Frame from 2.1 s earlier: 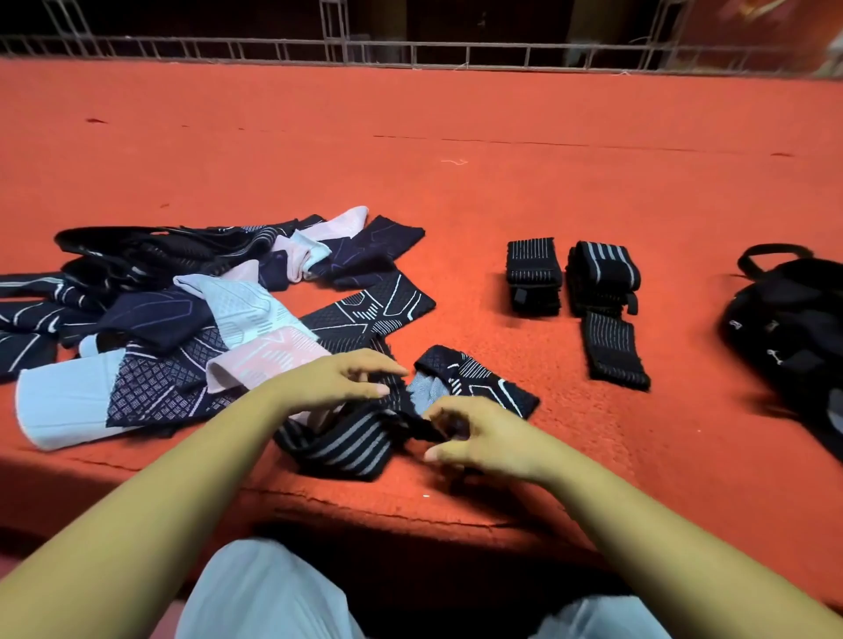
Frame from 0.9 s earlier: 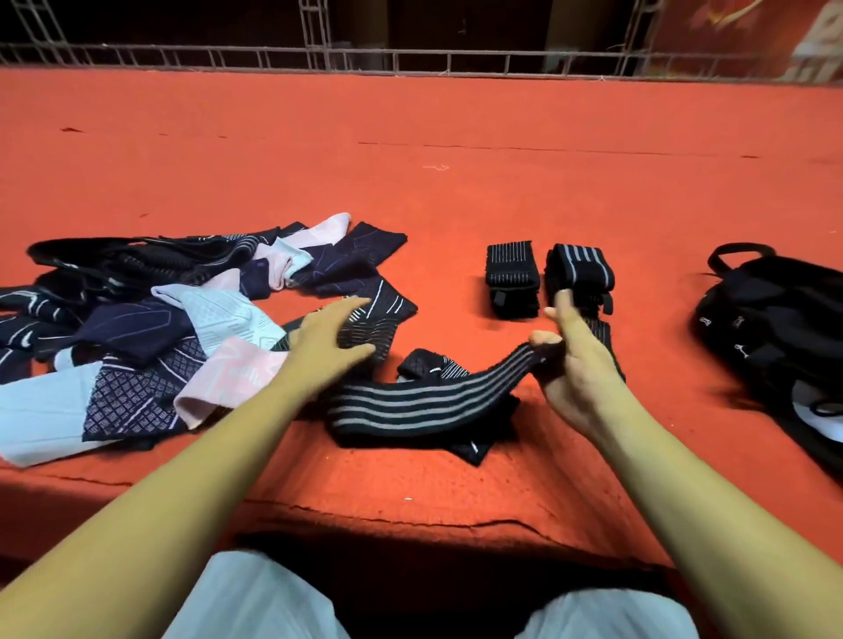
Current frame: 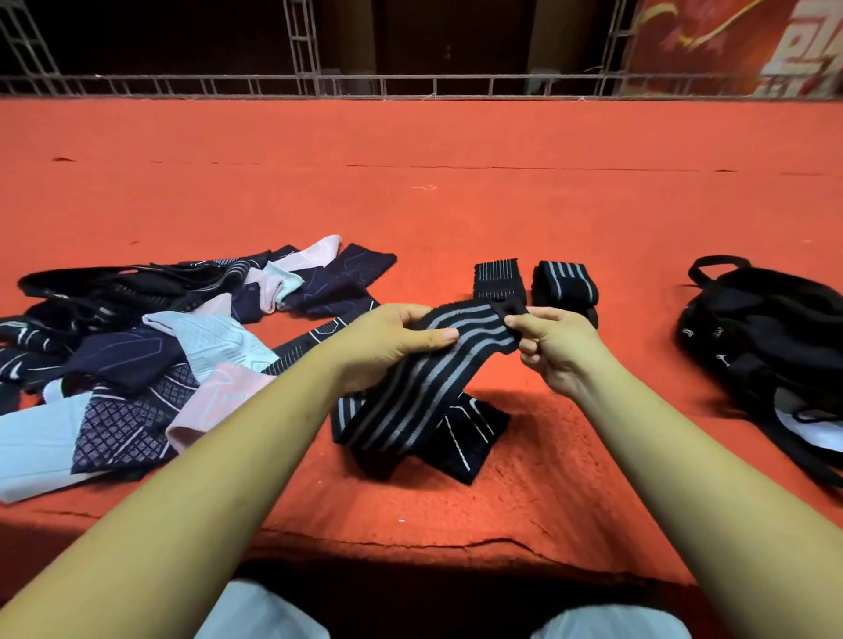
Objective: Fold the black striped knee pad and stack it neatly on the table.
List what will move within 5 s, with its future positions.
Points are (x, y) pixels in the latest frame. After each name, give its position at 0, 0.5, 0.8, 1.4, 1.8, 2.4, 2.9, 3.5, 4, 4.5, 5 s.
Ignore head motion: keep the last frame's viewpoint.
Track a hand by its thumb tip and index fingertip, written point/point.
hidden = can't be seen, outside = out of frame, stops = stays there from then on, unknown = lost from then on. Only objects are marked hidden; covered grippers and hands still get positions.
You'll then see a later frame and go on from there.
black wrap with four grey stripes: (415, 385) (423, 365) (419, 368) (427, 395) (413, 410) (511, 331) (480, 374) (459, 433) (477, 452) (477, 423) (475, 481)
black pinstriped wrap: (375, 461) (375, 461) (375, 461) (375, 461) (397, 442) (413, 429) (363, 425) stops
left hand: (459, 341)/(460, 340) (430, 345)/(437, 354) (421, 352)/(440, 367) (428, 342)/(442, 341) (430, 347)/(436, 350) (428, 418)/(436, 408) (406, 305)/(418, 336) (448, 440)/(439, 424) (492, 409)/(490, 404) (469, 363)/(484, 385) (445, 398)/(478, 406)
right hand: (506, 326)/(511, 316) (538, 311)/(550, 301) (532, 307)/(547, 296) (478, 354)/(473, 331) (432, 378)/(434, 371) (529, 316)/(528, 312) (484, 346)/(499, 343) (549, 384)/(536, 368) (530, 329)/(510, 324) (535, 249)/(523, 237) (491, 441)/(471, 427)

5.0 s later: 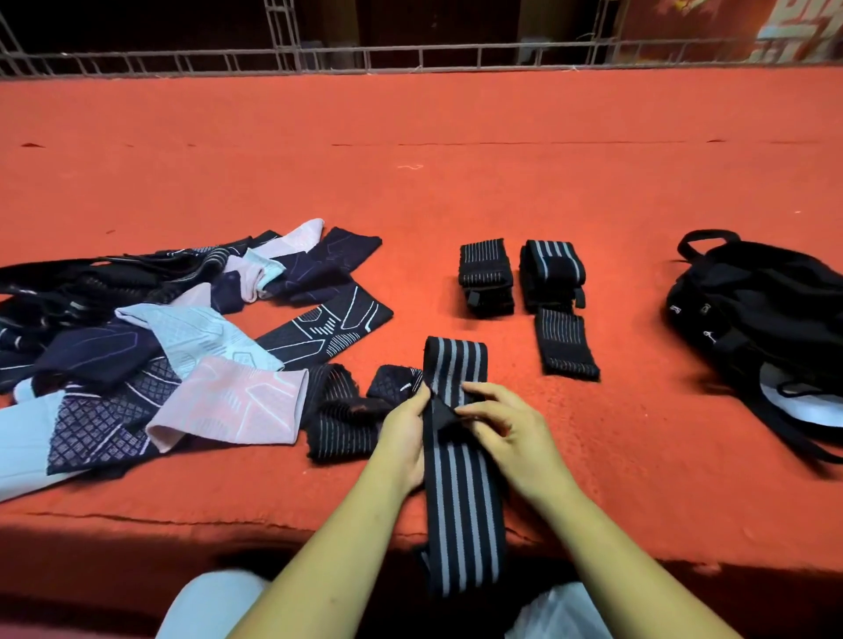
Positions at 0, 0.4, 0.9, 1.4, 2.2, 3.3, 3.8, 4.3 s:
black wrap with four grey stripes: (460, 468) (458, 469) (460, 466) (474, 451) (469, 450) (475, 403) (478, 391) (532, 354)
left hand: (429, 385)/(463, 392) (425, 385)/(457, 390) (460, 410)/(465, 392) (476, 418)/(483, 412) (462, 371)/(474, 387) (444, 366)/(491, 377) (469, 379)/(480, 382) (518, 342)/(527, 340)
right hand: (475, 427)/(455, 414) (470, 408)/(452, 392) (487, 388)/(473, 371) (483, 327)/(492, 322) (495, 466)/(474, 441) (507, 407)/(503, 379) (486, 417)/(502, 416) (546, 374)/(547, 363)

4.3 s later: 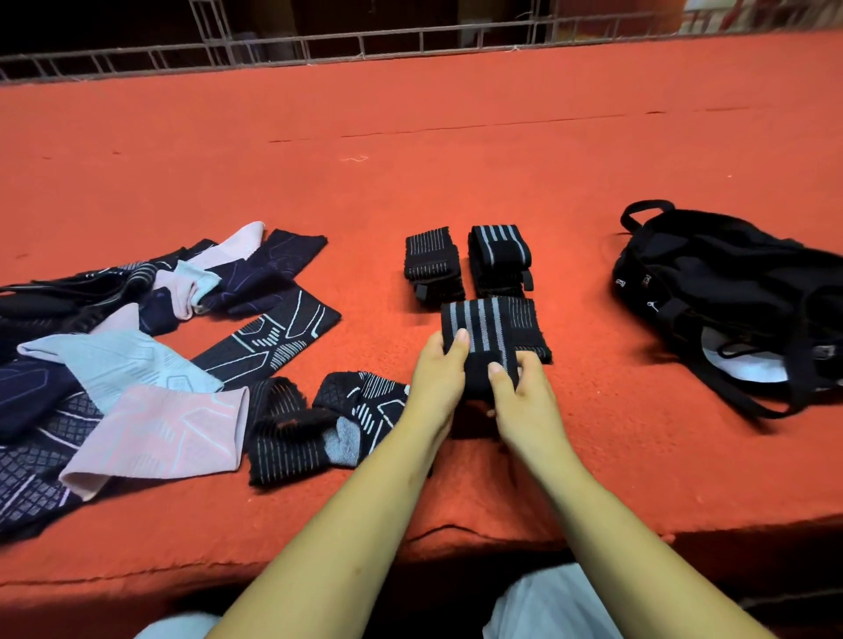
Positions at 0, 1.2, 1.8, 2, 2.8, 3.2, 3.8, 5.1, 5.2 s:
black wrap with four grey stripes: (479, 345) (524, 315) (506, 320) stops
black pinstriped wrap: (286, 435) (286, 435) (269, 410) (277, 435) (219, 433) (196, 396) (203, 398) (200, 410) (192, 370)
black knee sleeve with white lines and grey lining: (366, 411) (366, 411) (375, 429) (363, 431) (311, 421) (271, 465) stops
left hand: (464, 334)/(473, 332) (468, 318)/(474, 313) (362, 436)/(348, 396) (341, 441)/(327, 405) (182, 391)/(183, 393) (215, 340)/(213, 326) (210, 340)/(212, 324) (221, 349)/(241, 323) (203, 336)/(213, 310)
right hand: (494, 364)/(495, 354) (541, 318)/(552, 312) (395, 436)/(409, 399) (395, 434)/(407, 399) (353, 390)/(351, 407) (235, 373)/(241, 367) (210, 319)/(222, 335) (164, 302)/(162, 272) (192, 304)/(185, 266)

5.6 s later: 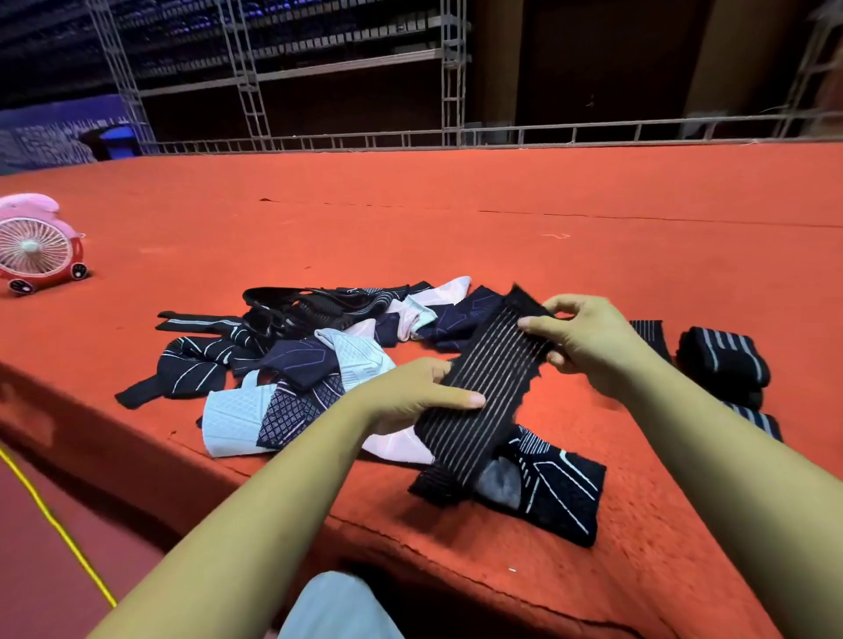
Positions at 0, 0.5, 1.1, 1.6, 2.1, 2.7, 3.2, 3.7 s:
black pinstriped wrap: (481, 395) (492, 443) (487, 458) (492, 460) (556, 434) (584, 436) (622, 436) (750, 414)
left hand: (482, 402)/(486, 397) (489, 392)/(506, 409) (456, 388)/(495, 401) (493, 411)/(503, 402) (555, 413)/(568, 432) (552, 372)/(588, 395) (606, 406)/(614, 397) (741, 405)/(720, 378)
right hand: (523, 321)/(538, 322) (547, 298)/(563, 288) (494, 440)/(488, 427) (509, 416)/(513, 404) (589, 350)/(595, 353) (611, 473)/(604, 450) (655, 489)/(655, 475) (775, 437)/(803, 441)

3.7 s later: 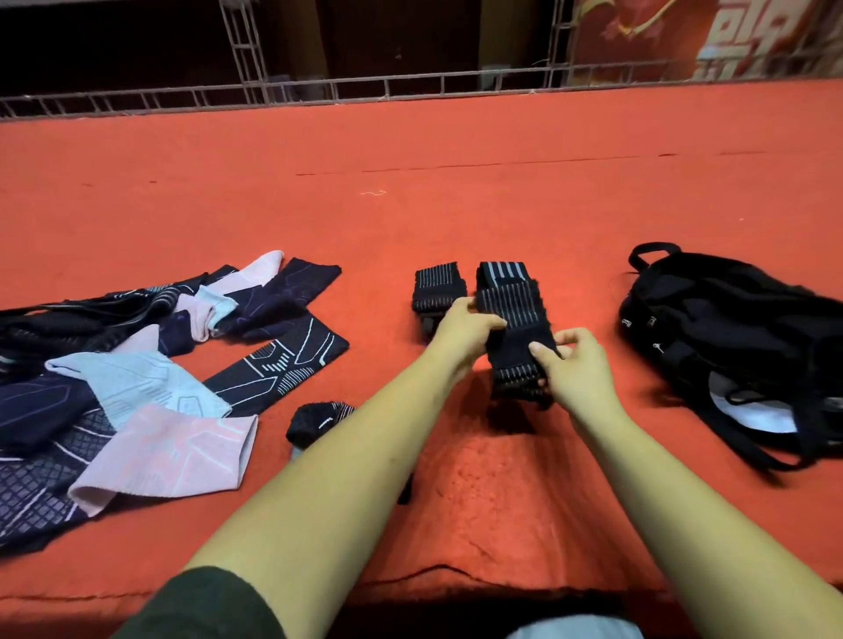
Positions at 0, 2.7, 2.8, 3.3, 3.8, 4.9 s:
black pinstriped wrap: (516, 332) hidden hidden hidden hidden (471, 361)
black wrap with double grey centre stripe: hidden outside outside outside outside (248, 420)
black pinstriped wrap: hidden (30, 326) (30, 326) (30, 326) hidden (132, 361)
left hand: (508, 327)/(494, 306) outside outside outside outside (199, 378)/(205, 381)
right hand: (535, 347)/(551, 345) outside outside outside outside (273, 413)/(257, 416)

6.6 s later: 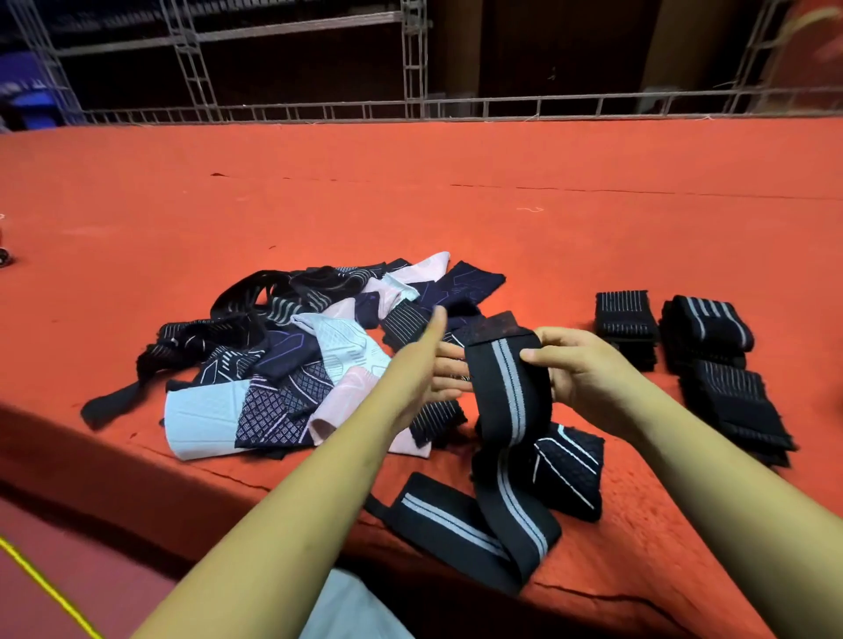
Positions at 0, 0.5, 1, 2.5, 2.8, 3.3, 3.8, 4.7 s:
black wrap with double grey centre stripe: (507, 461) (495, 452) (518, 411) (534, 416) (513, 425) (513, 426) (529, 414) (582, 399)
left hand: (450, 316)/(463, 358) (513, 377)/(516, 377) (515, 373)/(569, 414) (533, 386)/(575, 434) (489, 356)/(536, 364) (498, 341)/(528, 366) (515, 339)/(526, 349) (553, 386)/(602, 434)
right hand: (514, 359)/(512, 352) (512, 331)/(523, 339) (568, 267)/(566, 269) (545, 319)/(553, 311) (536, 403)/(525, 376) (518, 437)/(512, 408) (548, 373)/(556, 360) (614, 327)/(606, 304)

